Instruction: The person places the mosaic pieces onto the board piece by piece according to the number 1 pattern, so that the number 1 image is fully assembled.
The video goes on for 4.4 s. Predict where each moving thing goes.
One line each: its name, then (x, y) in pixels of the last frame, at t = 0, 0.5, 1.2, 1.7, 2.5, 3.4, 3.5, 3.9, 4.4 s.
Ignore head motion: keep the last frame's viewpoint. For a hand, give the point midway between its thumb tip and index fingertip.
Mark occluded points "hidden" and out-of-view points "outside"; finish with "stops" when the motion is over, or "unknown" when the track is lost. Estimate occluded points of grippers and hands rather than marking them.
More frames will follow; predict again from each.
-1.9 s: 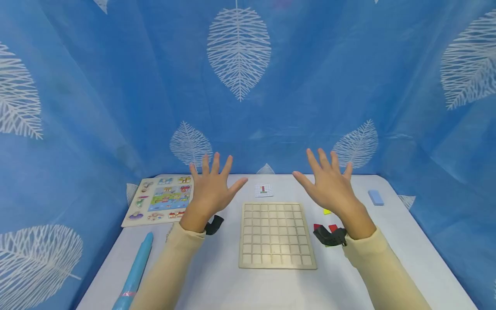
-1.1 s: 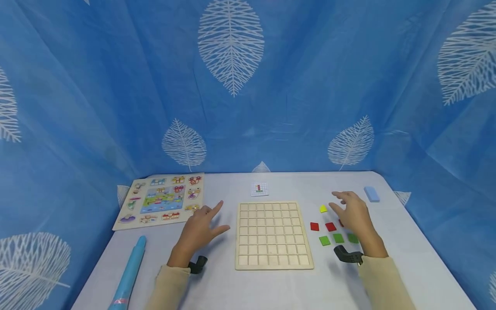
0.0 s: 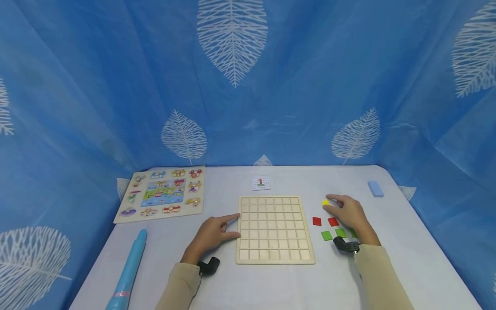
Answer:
yellow triangular mosaic piece: (325, 203) (325, 203) (327, 202) (326, 199) (296, 196) (273, 199) (270, 199) (263, 201) (261, 205)
right hand: (328, 203) (328, 205) (333, 203) (330, 200) (300, 196) (274, 199) (272, 199) (265, 202) (263, 206)

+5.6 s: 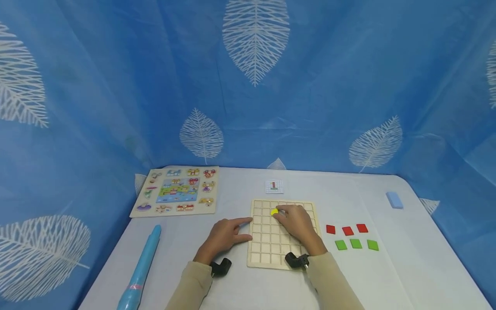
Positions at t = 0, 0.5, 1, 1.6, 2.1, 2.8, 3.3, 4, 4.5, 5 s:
red square mosaic piece: (330, 229) (330, 229) (330, 229) (330, 229) (330, 229) (330, 229) (331, 229) (331, 229) (327, 225) (312, 222)
right hand: (276, 212) (277, 213) (282, 210) (303, 213) (320, 220) (335, 229) (335, 232) (334, 231) (331, 227) (314, 224)

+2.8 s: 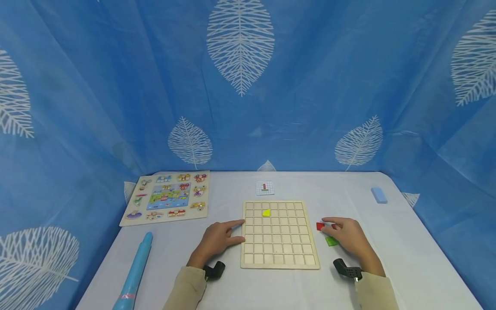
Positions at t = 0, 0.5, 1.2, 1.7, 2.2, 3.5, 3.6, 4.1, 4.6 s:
red square mosaic piece: (320, 226) (320, 226) (320, 226) (317, 223) (302, 220) (281, 210) (280, 209) (275, 210) (274, 212)
right hand: (324, 226) (325, 229) (323, 228) (320, 224) (305, 222) (282, 212) (282, 210) (276, 212) (276, 213)

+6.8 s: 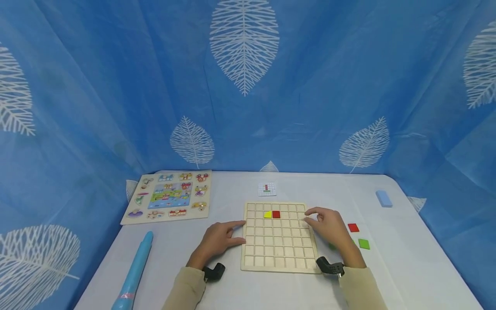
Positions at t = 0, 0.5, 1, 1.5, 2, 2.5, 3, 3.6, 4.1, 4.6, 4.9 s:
red square mosaic piece: (340, 231) (340, 231) (340, 231) (339, 231) (338, 231) (335, 229) (332, 226) (313, 220) (297, 215) (283, 215) (279, 218)
right hand: (307, 218) (334, 229) (343, 232) (344, 234) (344, 235) (340, 232) (336, 229) (318, 222) (300, 217) (286, 217) (281, 220)

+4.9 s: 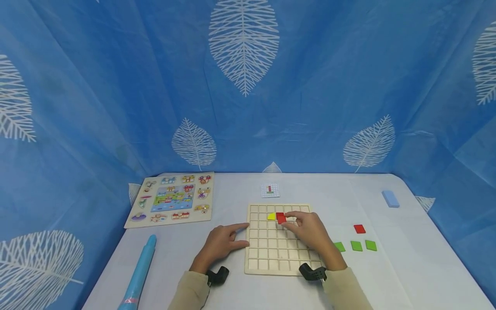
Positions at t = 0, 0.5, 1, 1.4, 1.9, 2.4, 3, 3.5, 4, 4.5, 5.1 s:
right hand: (284, 222) (285, 225) (283, 226) (283, 226) (285, 226) (295, 224) (311, 222) (334, 222) (353, 227) (365, 230) (366, 231)

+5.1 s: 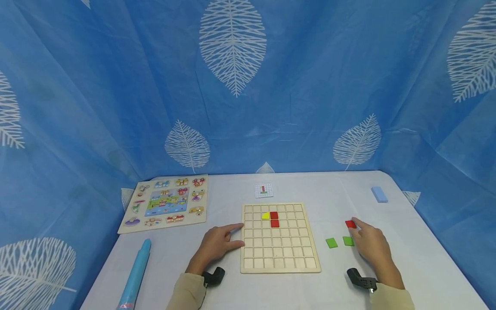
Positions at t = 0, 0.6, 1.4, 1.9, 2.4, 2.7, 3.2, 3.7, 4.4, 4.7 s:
red square mosaic piece: (350, 224) (350, 225) (336, 223) (320, 225) (307, 226) (302, 226) (291, 224) (280, 227) (275, 232) (276, 232)
right hand: (357, 226) (356, 230) (341, 226) (324, 228) (309, 229) (305, 228) (293, 228) (282, 229) (279, 234) (279, 234)

